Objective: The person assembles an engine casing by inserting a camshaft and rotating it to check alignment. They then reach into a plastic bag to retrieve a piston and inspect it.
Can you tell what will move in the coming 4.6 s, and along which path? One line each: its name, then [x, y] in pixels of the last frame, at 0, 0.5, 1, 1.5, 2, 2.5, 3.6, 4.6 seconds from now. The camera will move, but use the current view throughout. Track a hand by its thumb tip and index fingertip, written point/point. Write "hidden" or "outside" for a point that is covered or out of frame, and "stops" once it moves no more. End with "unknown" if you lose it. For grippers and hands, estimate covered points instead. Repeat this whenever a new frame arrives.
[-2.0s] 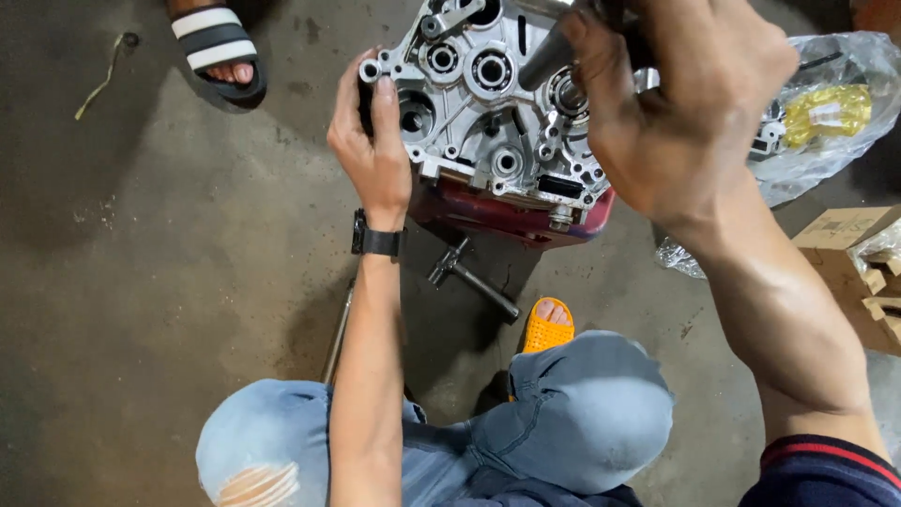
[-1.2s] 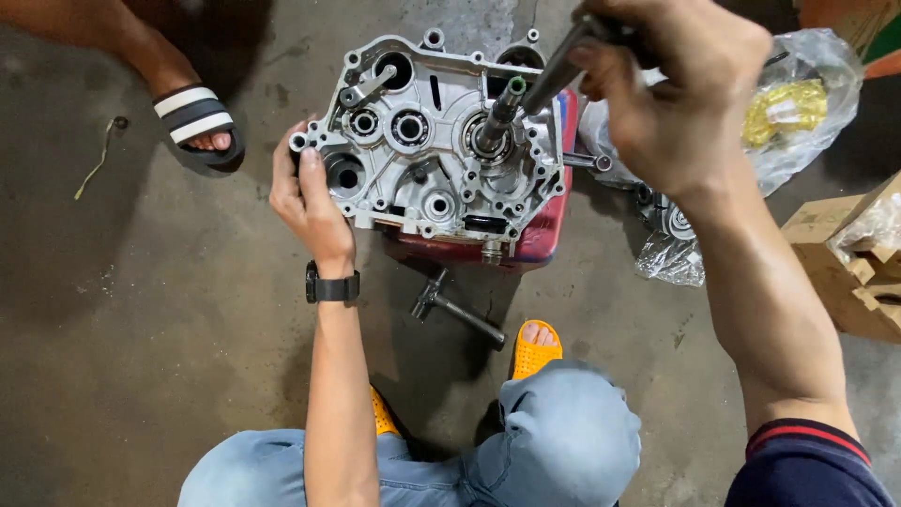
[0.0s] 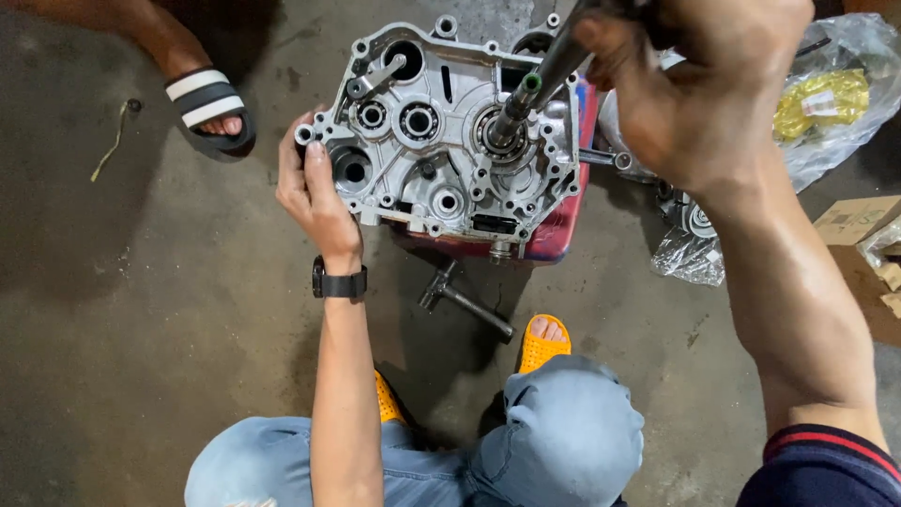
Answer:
short dark steel driver rod: [566, 54] [675, 112] [411, 145] [533, 157] [613, 316] stops
steel connecting rod: [604, 158] [604, 158] [604, 158] [604, 158] [604, 158] [604, 158] [596, 150] [571, 133]
left hand: [310, 144]/[311, 117] [303, 149]/[305, 120] [302, 152]/[303, 121] [304, 151]/[308, 120] [320, 135]/[311, 110] [555, 123]/[574, 71] [554, 106]/[563, 85] [569, 108]/[560, 76]
right hand: [585, 4]/[602, 39] [679, 108]/[672, 29] [432, 97]/[443, 86] [606, 123]/[634, 76] [609, 294]/[620, 288] [647, 183]/[663, 136] [615, 149]/[625, 123] [583, 129]/[590, 109]

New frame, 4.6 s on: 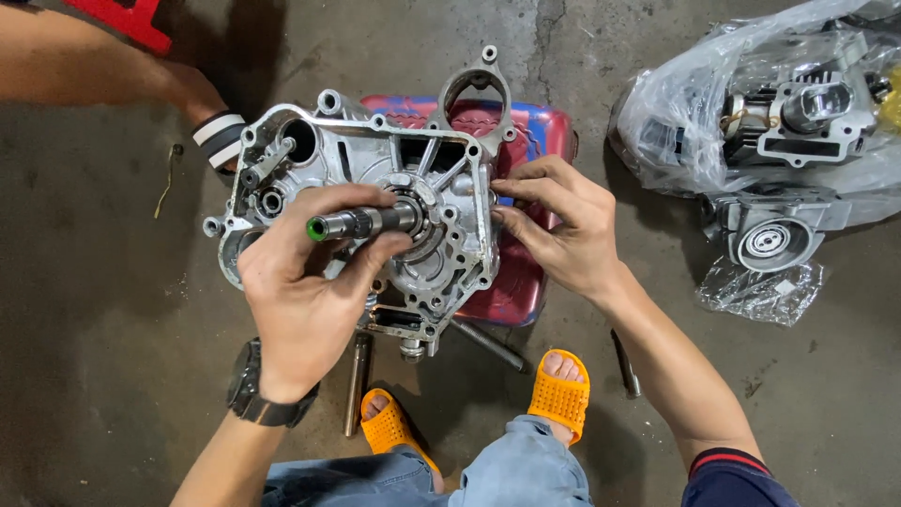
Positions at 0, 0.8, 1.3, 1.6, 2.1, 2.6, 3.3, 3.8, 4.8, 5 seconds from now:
green-tipped crankshaft: [363, 223] [362, 224] [351, 226] [344, 229] [339, 238] [343, 233] [343, 232] [345, 233] [348, 226] [350, 223]
steel connecting rod: [501, 200] [534, 210] [553, 201] [549, 199] [556, 205] [540, 180] stops
left hand: [406, 230]/[379, 199] [396, 227]/[392, 215] [410, 241]/[383, 184] [386, 232]/[369, 204] [385, 235]/[373, 216] [394, 233]/[383, 216] [400, 232]/[387, 201] [400, 231]/[387, 212] [407, 232]/[397, 213] [410, 231]/[397, 215]
right hand: [493, 210]/[500, 185] [553, 215]/[566, 187] [587, 224]/[597, 171] [600, 187]/[612, 172] [511, 181]/[525, 76] [585, 133]/[575, 119] [653, 172]/[625, 201] [560, 268]/[566, 279] [529, 252]/[557, 168] [571, 273]/[571, 243]

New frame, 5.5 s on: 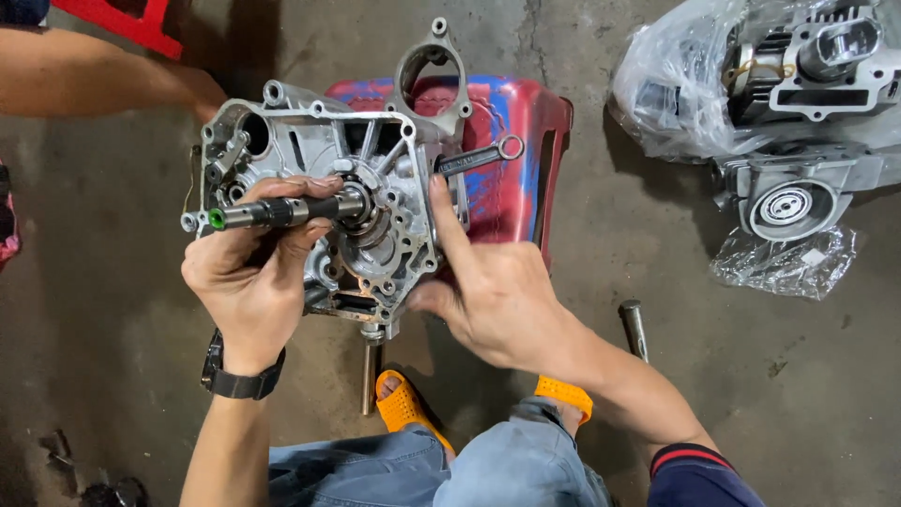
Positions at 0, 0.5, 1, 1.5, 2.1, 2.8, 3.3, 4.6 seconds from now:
green-tipped crankshaft: [286, 211] [281, 209] [289, 208] [338, 185] [342, 184] stops
long shiny steel tube: [370, 377] [370, 377] [370, 377] [366, 364] [363, 354] [429, 344] [471, 330] [471, 330]
left hand: [326, 215]/[309, 201] [326, 213]/[311, 197] [328, 208]/[317, 201] [294, 240]/[221, 198] [337, 363]/[324, 352] [418, 359]/[427, 346] [416, 356]/[406, 348] [360, 310]/[363, 300]
right hand: [407, 294]/[442, 189] [438, 317]/[464, 230] [485, 209]/[459, 162] [568, 292]/[565, 314] [481, 338]/[492, 341] [526, 338]/[535, 346] [541, 320]/[550, 318] [719, 401]/[736, 386]

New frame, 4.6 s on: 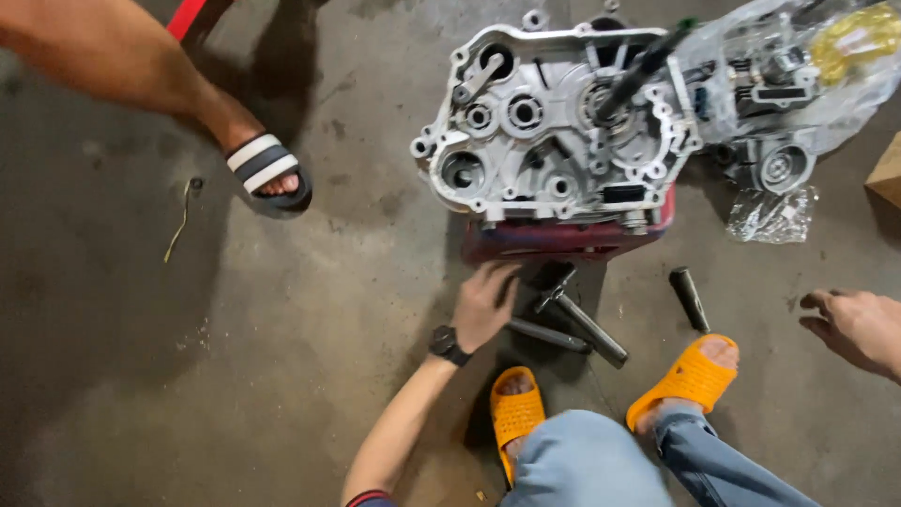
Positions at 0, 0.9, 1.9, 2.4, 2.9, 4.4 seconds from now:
large clear plastic parts bag: [788, 77] [788, 77] [788, 77] [892, 18] [878, 14] [830, 33]
dark finned cylinder with blue gasket: hidden hidden [763, 58] [763, 58] [763, 58] [720, 81]
left hand: [511, 281]/[519, 266] [537, 324]/[542, 312] [612, 333]/[594, 318] [719, 315]/[685, 301] [774, 298]/[738, 286] [747, 288]/[733, 273]
right hand: [802, 321]/[806, 308] [674, 266]/[669, 272] [879, 115]/[858, 113] [752, 93]/[760, 94] [720, 126]/[711, 116] [729, 46]/[721, 57]

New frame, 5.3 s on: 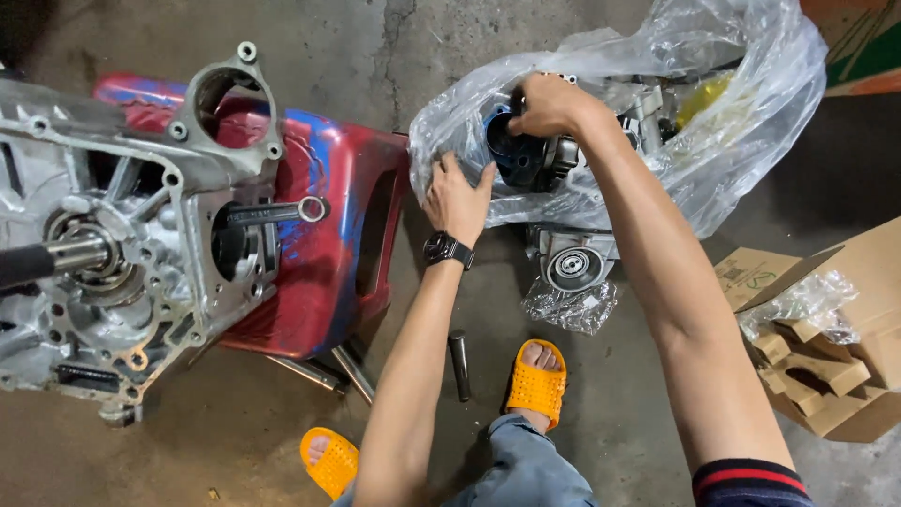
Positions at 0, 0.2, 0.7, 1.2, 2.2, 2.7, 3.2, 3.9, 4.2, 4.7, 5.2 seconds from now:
large clear plastic parts bag: [619, 130] [615, 126] [607, 127] [595, 118] [605, 154] [604, 155] [598, 143] [623, 155] stops
dark finned cylinder with blue gasket: [527, 146] [520, 146] [499, 162] [581, 171] [462, 261] [465, 280] [455, 274] stops
metal piston: [630, 150] [630, 150] [630, 150] [630, 150] [630, 150] [630, 150] [630, 150] [627, 144] [656, 209] outside [527, 488]
left hand: [491, 164]/[452, 157] [468, 168]/[463, 162] [443, 175]/[442, 175] [464, 175]/[464, 168] [423, 312]/[417, 295] [449, 313]/[429, 300] [550, 247]/[572, 210] [575, 348]/[552, 324] [553, 301]/[595, 276] [666, 351]/[689, 341] outside/[444, 425]
right hand: [509, 126]/[524, 104] [507, 132]/[517, 117] [491, 156]/[522, 123] [592, 202]/[609, 123] [475, 304]/[471, 286] [624, 181]/[639, 159] [653, 250]/[655, 249] [631, 166]/[639, 160] [673, 221]/[671, 220] outside/[870, 500] outside

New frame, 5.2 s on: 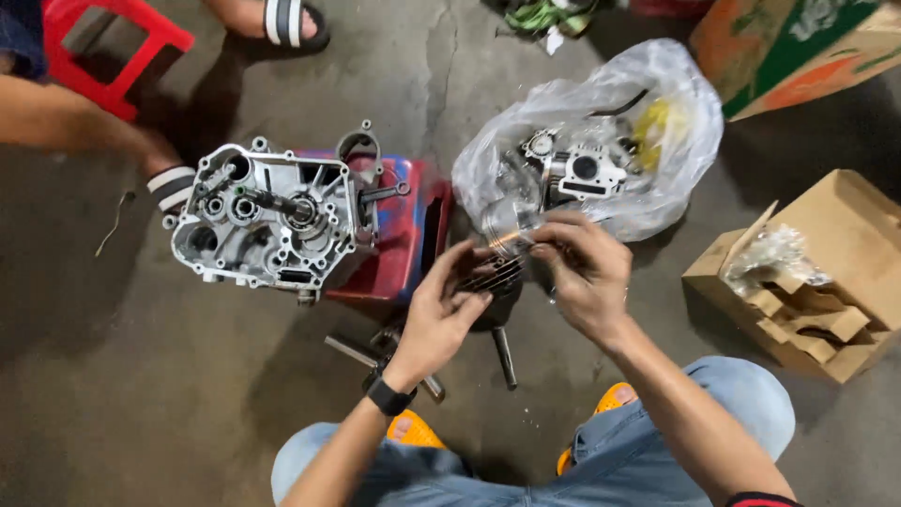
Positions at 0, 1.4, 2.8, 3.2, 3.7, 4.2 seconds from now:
metal piston: [510, 232] [463, 246] [459, 263] stops
left hand: [488, 291]/[474, 241] [470, 269]/[445, 226] [490, 292]/[443, 223] [488, 283]/[451, 232] [482, 285]/[444, 227] [474, 302]/[448, 237]
right hand: [533, 240]/[532, 238] [470, 268]/[474, 230] [478, 240]/[457, 256] [476, 229]/[458, 257] [477, 246]/[459, 253] [488, 242]/[480, 234]

